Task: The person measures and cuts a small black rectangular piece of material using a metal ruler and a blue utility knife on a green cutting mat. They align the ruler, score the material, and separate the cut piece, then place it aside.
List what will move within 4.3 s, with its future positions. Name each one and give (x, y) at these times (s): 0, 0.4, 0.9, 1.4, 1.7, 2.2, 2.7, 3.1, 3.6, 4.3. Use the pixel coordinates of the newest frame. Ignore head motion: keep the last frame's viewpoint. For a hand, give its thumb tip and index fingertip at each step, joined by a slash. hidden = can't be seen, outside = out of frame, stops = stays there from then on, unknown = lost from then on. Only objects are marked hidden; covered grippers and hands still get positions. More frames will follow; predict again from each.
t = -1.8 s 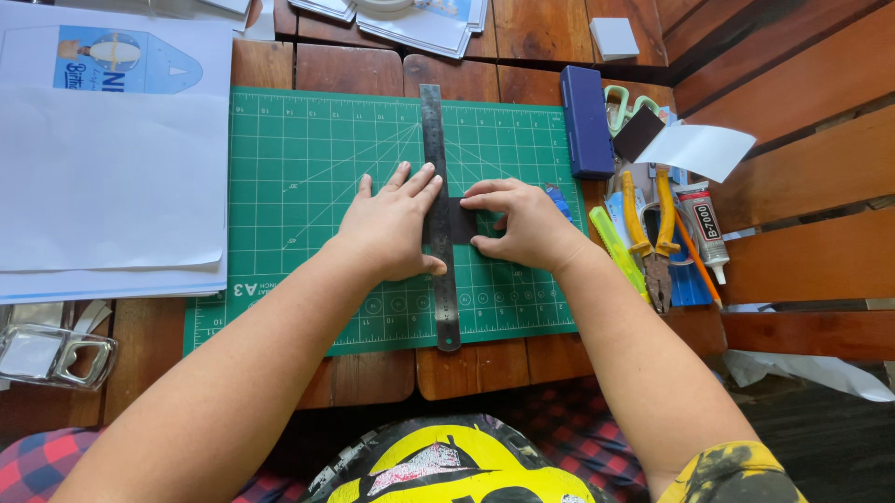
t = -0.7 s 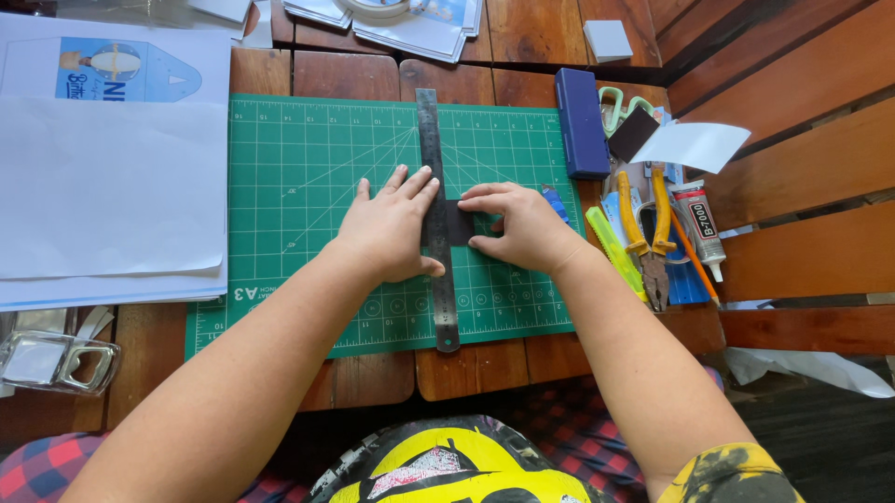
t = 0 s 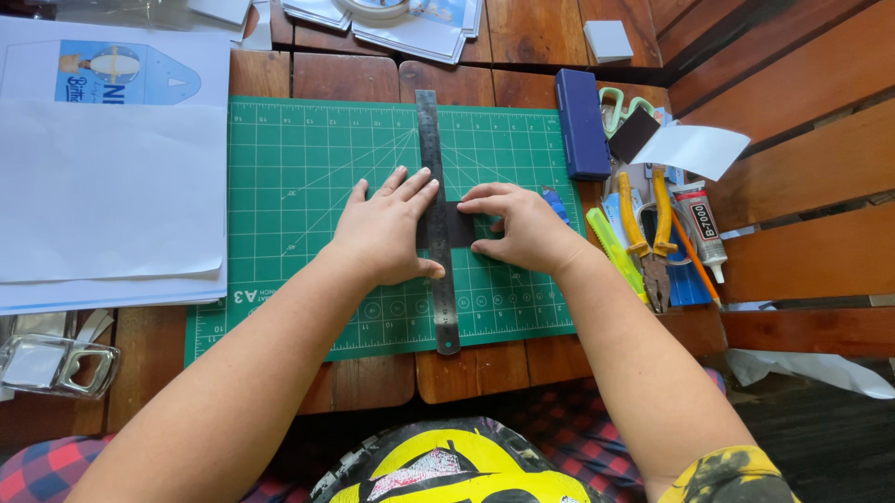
blue utility knife: (557, 208) (557, 208) (557, 208) (557, 208) (557, 208) (557, 208) (557, 208) (557, 208) (576, 242) (497, 304)
narrow black strip: (459, 225) (460, 226) (459, 225) (460, 224) (459, 228) (457, 220) (455, 213) (453, 208) (461, 224) (461, 224)
right hand: (475, 249)/(459, 212) (478, 251)/(456, 203) (476, 248)/(455, 200) (479, 244)/(459, 197) (468, 225)/(455, 217) (444, 247)/(445, 238) (450, 245)/(449, 242) (460, 242)/(443, 239) (563, 249)/(577, 220) (509, 270)/(510, 216)

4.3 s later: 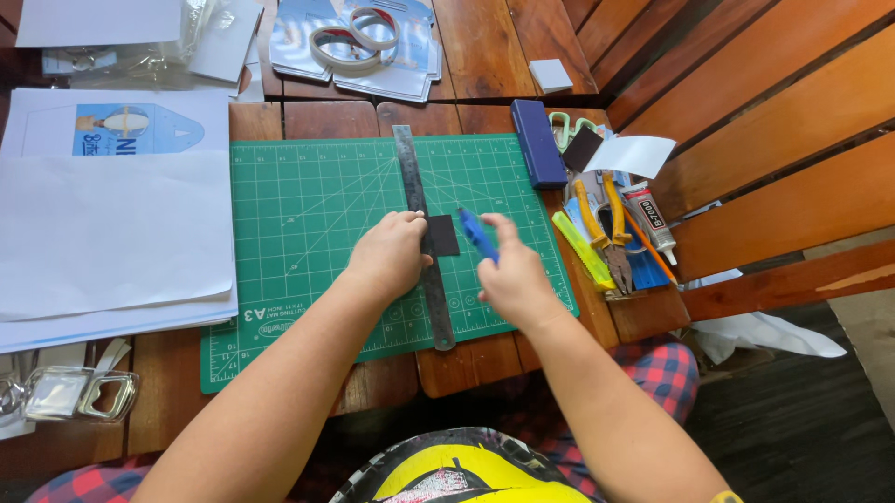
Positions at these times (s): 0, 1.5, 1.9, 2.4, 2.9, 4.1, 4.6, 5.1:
blue utility knife: (480, 238) (418, 230) (424, 239) (424, 252) (423, 260) (419, 225) (413, 227) (413, 231)
right hand: (489, 266)/(484, 221) (453, 260)/(440, 229) (457, 273)/(443, 242) (462, 291)/(446, 257) (462, 306)/(449, 271) (455, 256)/(445, 223) (451, 258)/(441, 227) (454, 266)/(440, 236)

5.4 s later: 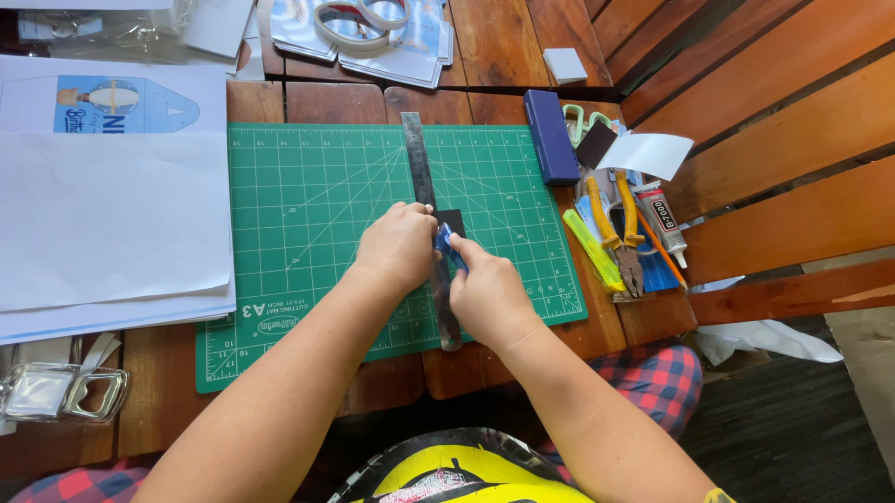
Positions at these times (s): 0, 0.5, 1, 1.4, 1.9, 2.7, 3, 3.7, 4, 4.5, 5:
blue utility knife: (447, 247) (455, 273) (468, 283) (458, 228) (447, 230) (450, 246) (454, 265) (472, 242) (456, 230) (446, 232) (450, 247)
right hand: (466, 274)/(451, 242) (474, 300)/(457, 266) (486, 309)/(462, 274) (467, 259)/(452, 218) (460, 248)/(449, 219) (466, 273)/(452, 244) (472, 291)/(456, 260) (483, 271)/(469, 233) (470, 255)/(458, 218) (463, 251)/(449, 221) (469, 275)/(454, 243)

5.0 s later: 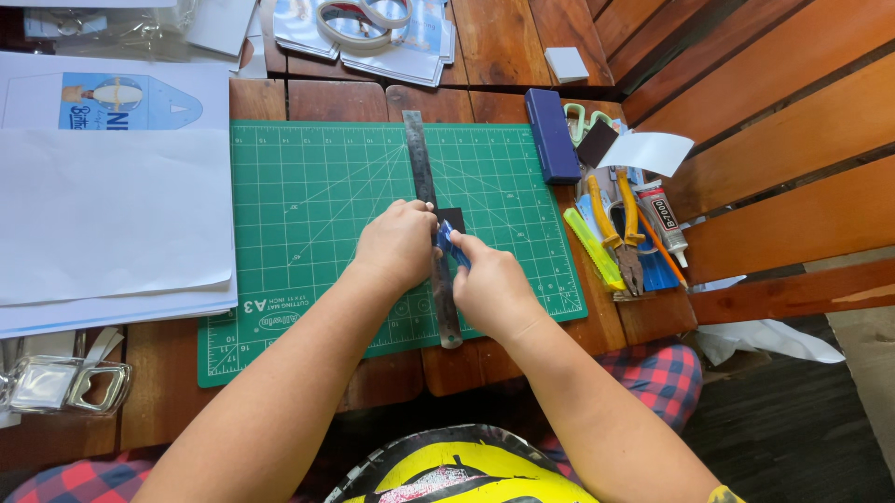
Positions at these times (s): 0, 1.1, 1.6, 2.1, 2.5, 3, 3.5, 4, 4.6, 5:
metal ruler: (432, 229) (432, 229) (432, 228) (432, 229) (431, 229) (431, 229) (429, 233) (429, 233) (440, 180) (593, 169)
blue utility knife: (450, 245) (469, 236) (450, 227) (445, 232) (453, 251) (474, 290) (550, 229) (560, 239) stops
left hand: (433, 257)/(431, 240) (434, 259)/(431, 241) (433, 258)/(430, 241) (434, 258)/(431, 240) (434, 257)/(431, 239) (435, 257)/(431, 238) (427, 258)/(419, 208) (415, 264)/(398, 224) (408, 248)/(405, 238) (399, 247)/(409, 230)
right hand: (468, 273)/(454, 241) (480, 258)/(465, 227) (461, 246)/(452, 218) (462, 247)/(451, 221) (467, 276)/(455, 247) (486, 315)/(468, 284) (556, 246)/(558, 235) (465, 286)/(469, 251) (479, 289)/(475, 237) (603, 246)/(624, 212)

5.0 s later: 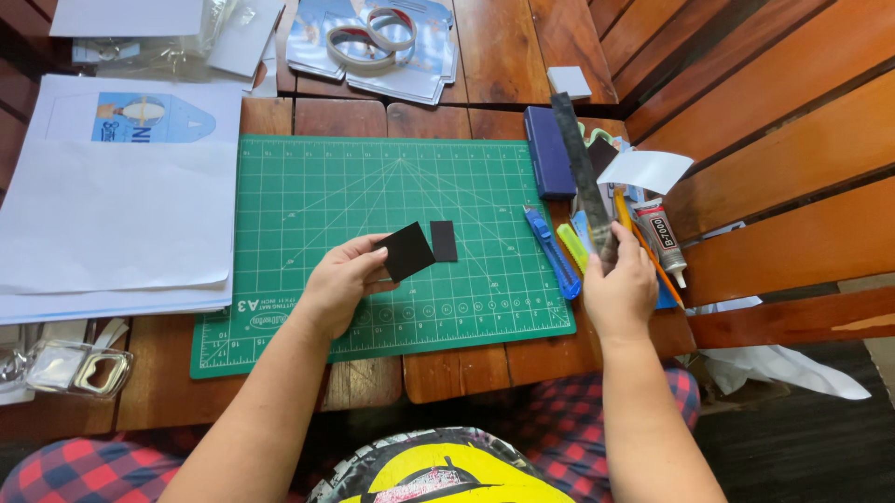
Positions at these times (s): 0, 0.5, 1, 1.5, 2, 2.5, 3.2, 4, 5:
metal ruler: (586, 182) (583, 197) (558, 170) (698, 165) (610, 141) (439, 183) (644, 67) (569, 95) outside
black square piece: (406, 251) (429, 265) (362, 246) (358, 243) (358, 243) (361, 242) (359, 240) (363, 244) hidden
narrow black strip: (443, 240) (443, 240) (443, 240) (443, 240) (443, 240) (450, 232) (604, 139) hidden hidden
black piece with peeled white backing: (632, 166) (632, 166) (632, 166) (632, 166) (632, 166) (632, 166) (632, 166) (608, 177) (533, 29)
left hand: (386, 252)/(398, 237) (397, 255)/(422, 246) (372, 230)/(364, 232) (367, 238)/(370, 213) (370, 239)/(374, 211) (367, 236)/(378, 209) (364, 233)/(375, 209) (369, 234)/(381, 215) unknown
right hand: (594, 259)/(615, 226) (610, 268)/(612, 243) (602, 250)/(593, 220) (696, 255)/(702, 234) (601, 238)/(629, 209) (443, 252)/(469, 247) (609, 152)/(624, 133) (585, 161)/(608, 136) outside

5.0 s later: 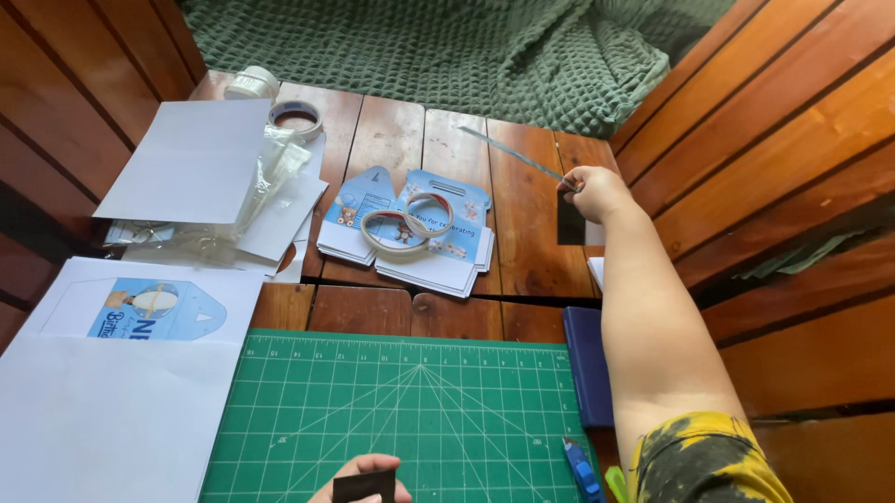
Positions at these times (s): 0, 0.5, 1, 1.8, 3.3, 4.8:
metal ruler: (520, 156) (581, 165) (566, 195) (627, 178) hidden outside
black square piece: hidden hidden (358, 491) (363, 494) (372, 490) outside
small white square card: (596, 270) (596, 270) (596, 270) (596, 270) (599, 260) outside
right hand: (570, 195)/(561, 194) (599, 200)/(606, 202) (608, 227)/(619, 217) (664, 248)/(668, 240) (597, 285)/(598, 247) outside

